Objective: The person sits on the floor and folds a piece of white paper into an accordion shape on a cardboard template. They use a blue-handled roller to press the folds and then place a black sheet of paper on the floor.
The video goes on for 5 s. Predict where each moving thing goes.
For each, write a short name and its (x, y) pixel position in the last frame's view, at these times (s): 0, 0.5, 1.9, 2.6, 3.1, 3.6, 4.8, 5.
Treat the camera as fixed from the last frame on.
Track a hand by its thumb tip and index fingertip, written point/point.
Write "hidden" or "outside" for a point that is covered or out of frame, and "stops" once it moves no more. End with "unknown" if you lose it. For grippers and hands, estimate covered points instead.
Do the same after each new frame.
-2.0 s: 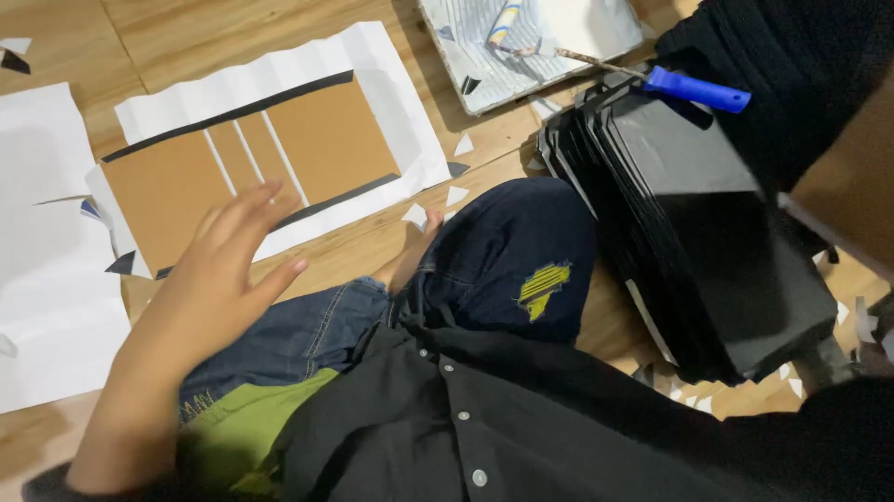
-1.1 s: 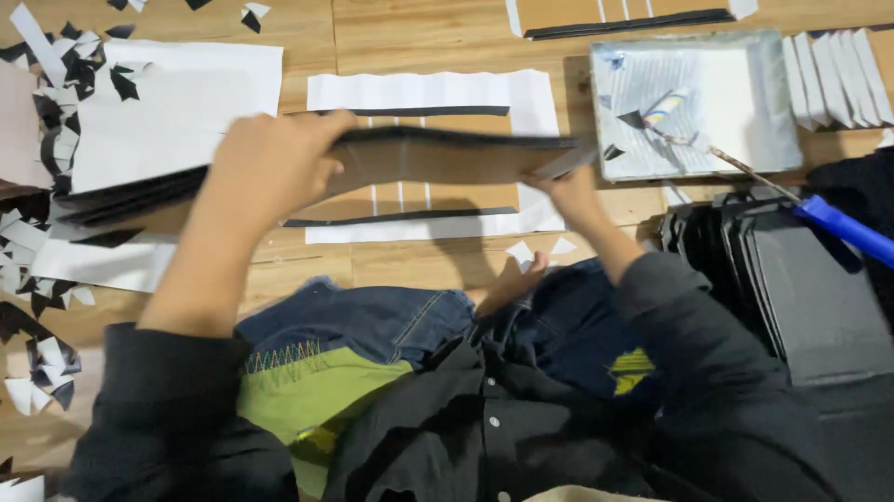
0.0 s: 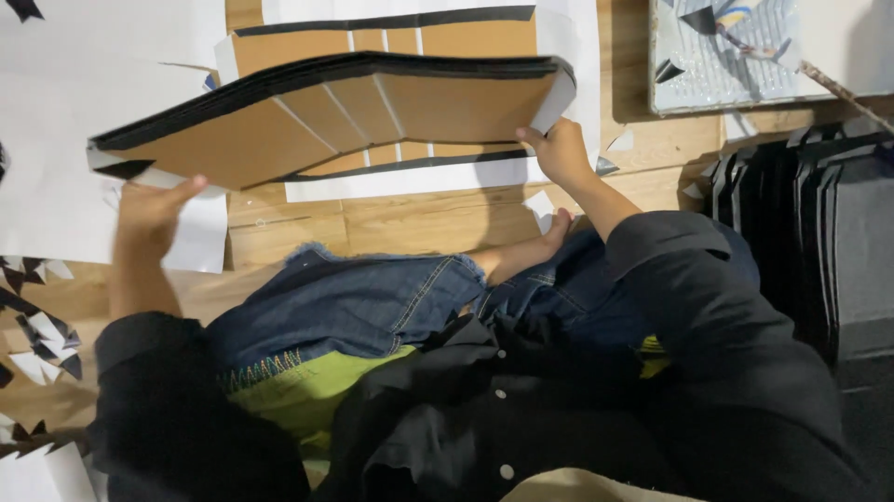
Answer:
stack of brown cardboard covers with black edges: (342, 114) (360, 107) (379, 98) (369, 105) (378, 105) (366, 101) (368, 96) (370, 93)
left hand: (197, 180)/(136, 204) (220, 110)/(201, 90) (343, 202)/(349, 125) (328, 190)/(337, 126) (339, 187)/(348, 126) (323, 184)/(329, 124) (469, 142)/(481, 94) (521, 118)/(522, 81)
right hand: (520, 129)/(544, 143) (527, 121)/(526, 116) (518, 132)/(534, 111) (523, 125)/(533, 109) (534, 129)/(538, 128) (520, 126)/(522, 124) (538, 108)/(539, 104) (547, 103)/(549, 100)

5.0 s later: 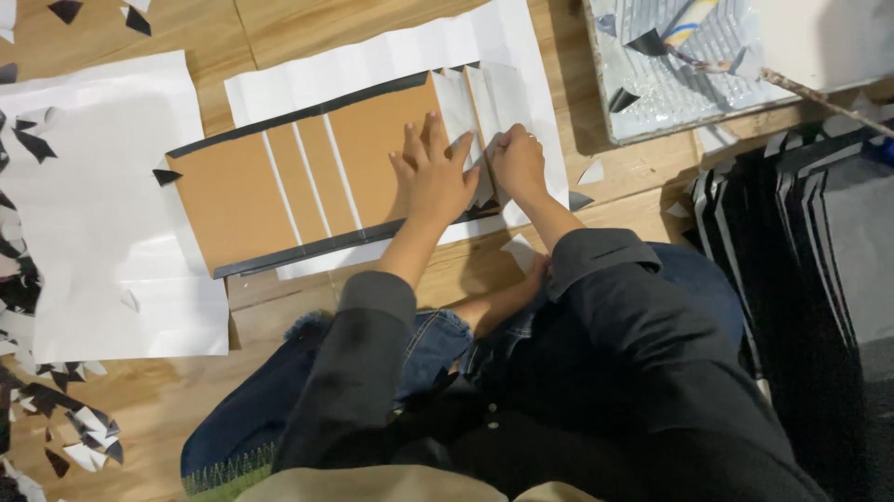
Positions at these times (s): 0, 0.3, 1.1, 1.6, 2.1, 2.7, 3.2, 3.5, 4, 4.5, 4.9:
right hand: (504, 147)/(505, 144) (491, 145)/(499, 143) (490, 156)/(494, 154) (512, 146)/(518, 142) stops

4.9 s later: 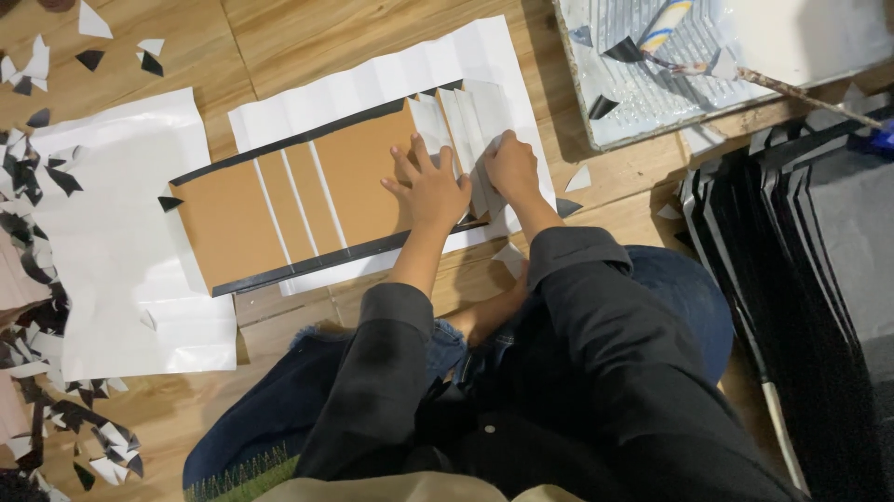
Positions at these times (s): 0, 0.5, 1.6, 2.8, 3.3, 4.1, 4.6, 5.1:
left hand: (462, 180)/(447, 157) (464, 184)/(448, 160) (461, 177)/(450, 155) (428, 201)/(406, 163) (449, 193)/(402, 163) (448, 189)/(401, 161) (436, 192)/(396, 162) (430, 193)/(392, 161)
right hand: (496, 155)/(503, 152) (493, 160)/(499, 156) (488, 150)/(492, 150) (485, 154)/(494, 154) (484, 154)/(493, 154) (446, 176)/(459, 175) (460, 176)/(465, 171) (457, 175)/(464, 171)

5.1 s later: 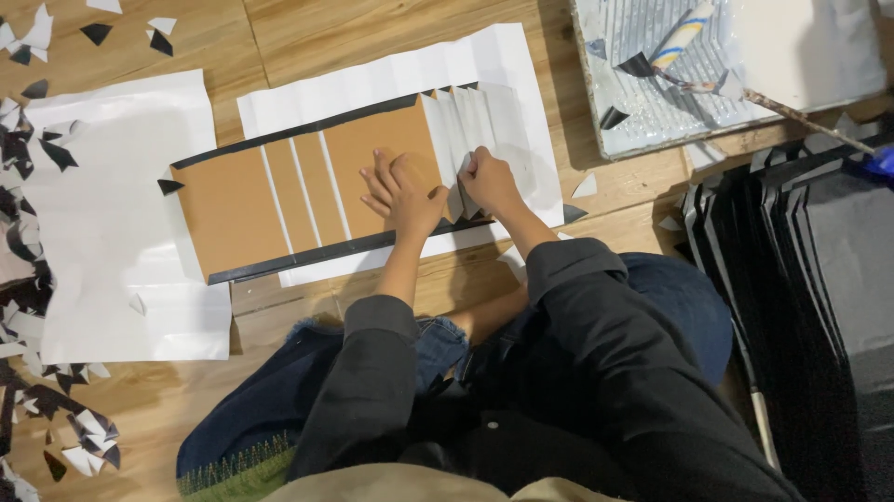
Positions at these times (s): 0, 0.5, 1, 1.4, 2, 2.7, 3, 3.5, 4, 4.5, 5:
left hand: (439, 192)/(403, 158) (443, 199)/(403, 154) (444, 195)/(418, 156) (443, 196)/(409, 152) (444, 197)/(411, 152) (449, 199)/(411, 154) (445, 197)/(408, 153) (446, 195)/(407, 152) (446, 197)/(407, 153) (443, 195)/(408, 153) (530, 208)/(524, 190)
right hand: (466, 176)/(473, 173) (461, 155)/(415, 127) (654, 123)/(690, 52) (532, 163)/(538, 135) (506, 188)/(508, 184) (502, 190)/(500, 183) (498, 188)/(495, 181) (500, 182)/(508, 181) stops

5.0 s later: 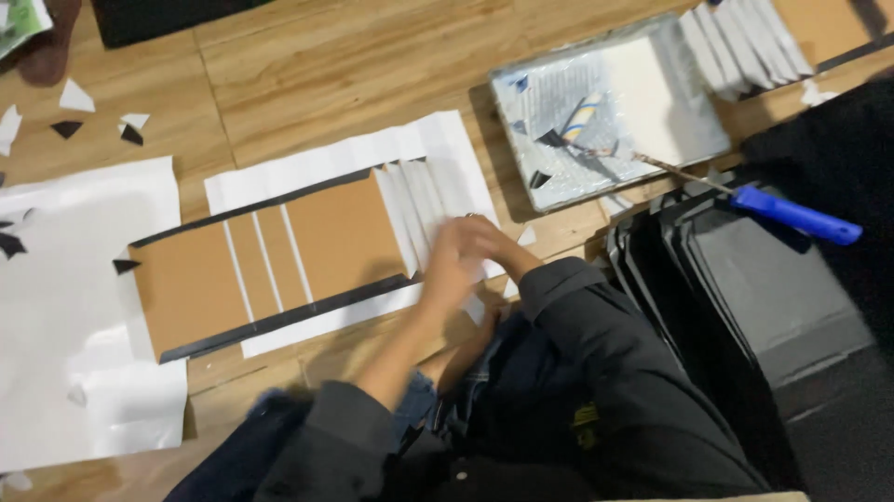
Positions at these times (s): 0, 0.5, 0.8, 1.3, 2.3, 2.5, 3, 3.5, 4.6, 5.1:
blue-handled glue roller: (710, 184) (710, 184) (710, 184) (710, 184) (710, 184) (705, 177) (718, 165) hidden (557, 204) (550, 216)
left hand: (478, 250)/(472, 235) (667, 444)/(653, 443) (642, 492)/(629, 480) (437, 474)/(412, 424) (177, 342)/(166, 333) (198, 356)/(188, 349) (211, 354)/(204, 346) (200, 357)/(193, 351) (194, 359)/(189, 353) (199, 362)/(183, 344)
right hand: (450, 237)/(455, 236) (474, 179)/(476, 185) (612, 31)/(606, 39) (481, 311)/(482, 317) (697, 176)/(706, 173) (774, 196)/(807, 194) (853, 174)/(857, 194) unknown

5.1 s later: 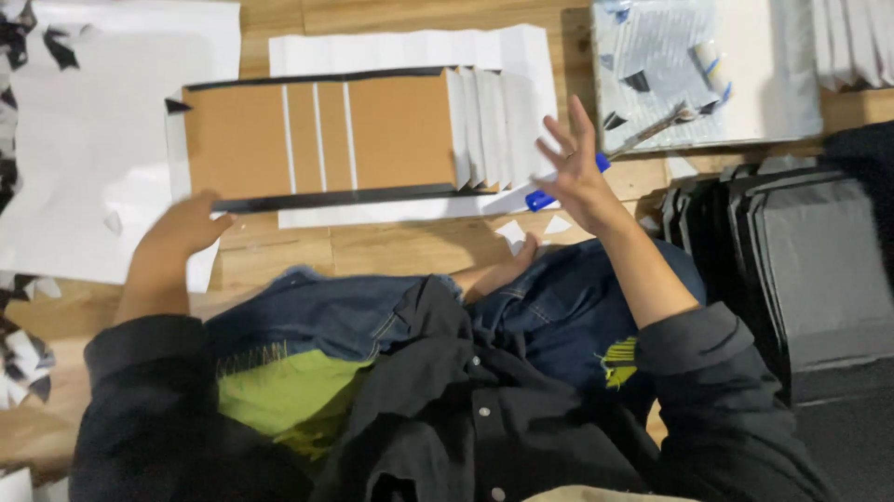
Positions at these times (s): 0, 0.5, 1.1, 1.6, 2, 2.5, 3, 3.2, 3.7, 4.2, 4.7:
blue-handled glue roller: (631, 144) (631, 144) (631, 144) (666, 126) (775, 111) (731, 86) (672, 106) (643, 113) (630, 114) stops
left hand: (239, 214)/(224, 194) (218, 178)/(174, 122) (300, 205)/(299, 176) (301, 211)/(300, 192) (308, 221)/(309, 200) stops
right hand: (558, 179)/(571, 105) (513, 244)/(496, 162) (528, 244)/(516, 191) (576, 150)/(586, 143) (858, 74)/outside (767, 95)/(773, 96) (643, 132)/(652, 136) (573, 152)/(589, 156) (563, 152)/(582, 161) (564, 152)/(580, 156) (563, 152)/(578, 154)

